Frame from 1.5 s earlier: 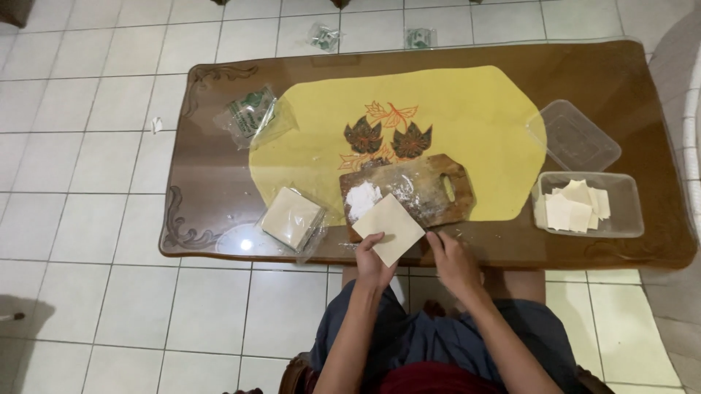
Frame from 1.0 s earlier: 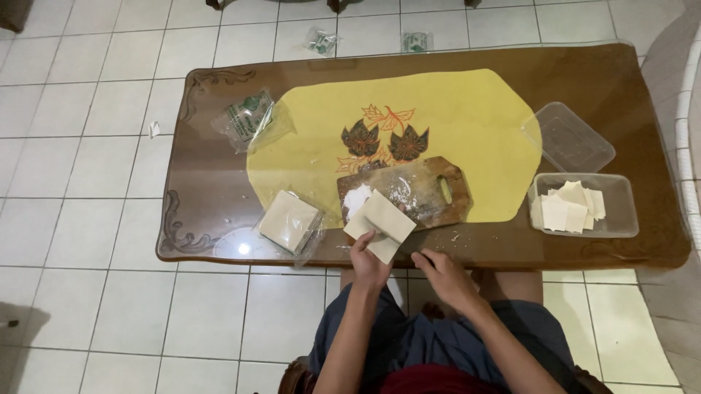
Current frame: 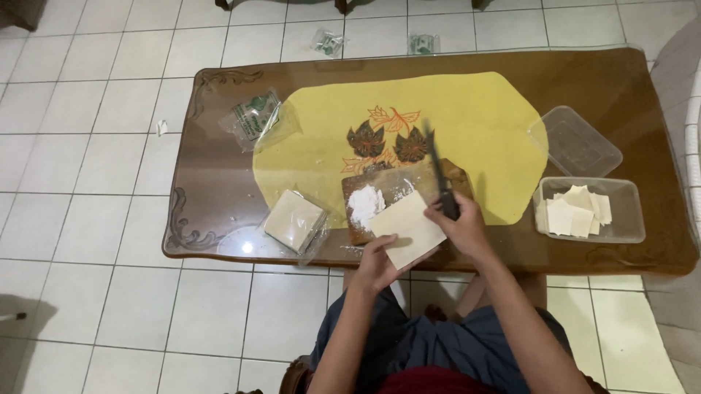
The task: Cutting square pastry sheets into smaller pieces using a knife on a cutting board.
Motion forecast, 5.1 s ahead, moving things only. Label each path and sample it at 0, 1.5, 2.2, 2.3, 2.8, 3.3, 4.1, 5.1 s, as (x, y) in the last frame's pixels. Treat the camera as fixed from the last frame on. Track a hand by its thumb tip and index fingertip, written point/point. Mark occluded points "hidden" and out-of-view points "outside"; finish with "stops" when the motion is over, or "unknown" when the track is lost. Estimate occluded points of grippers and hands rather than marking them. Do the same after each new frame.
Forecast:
stack of square pastry sheets: (406, 230) (380, 228) (381, 226) (381, 227) (383, 225) (403, 225) (386, 227) (384, 223)
black-handled knife: (439, 175) (403, 225) (402, 231) (417, 221) (408, 237) (438, 200) (404, 243) (410, 225)
left hand: (405, 227)/(418, 220) (392, 226)/(394, 209) (393, 225)/(392, 206) (388, 238)/(388, 223) (394, 225)/(392, 206) (416, 235)/(410, 220) (390, 237)/(391, 229) (386, 229)/(391, 220)
right hand: (421, 213)/(432, 205) (415, 237)/(414, 238) (419, 241)/(423, 242) (431, 232)/(426, 233) (425, 247)/(426, 249) (422, 232)/(430, 242) (423, 249)/(419, 259) (416, 233)/(423, 236)

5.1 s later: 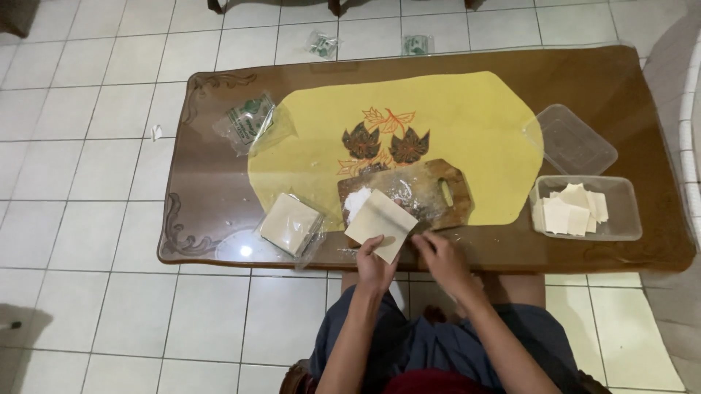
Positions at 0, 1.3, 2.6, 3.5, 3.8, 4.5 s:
black-handled knife: (407, 225) (419, 212) (407, 237) (398, 226) (404, 222) (418, 207)
left hand: (384, 230)/(388, 221) (386, 235)/(384, 225) (385, 227)/(392, 211) (374, 221)/(383, 204) (374, 224)/(381, 206) (388, 229)/(386, 209)
right hand: (413, 234)/(420, 236) (426, 228)/(424, 230) (423, 251)/(430, 248) (406, 236)/(414, 236) (414, 230)/(420, 232) (404, 237)/(408, 238)

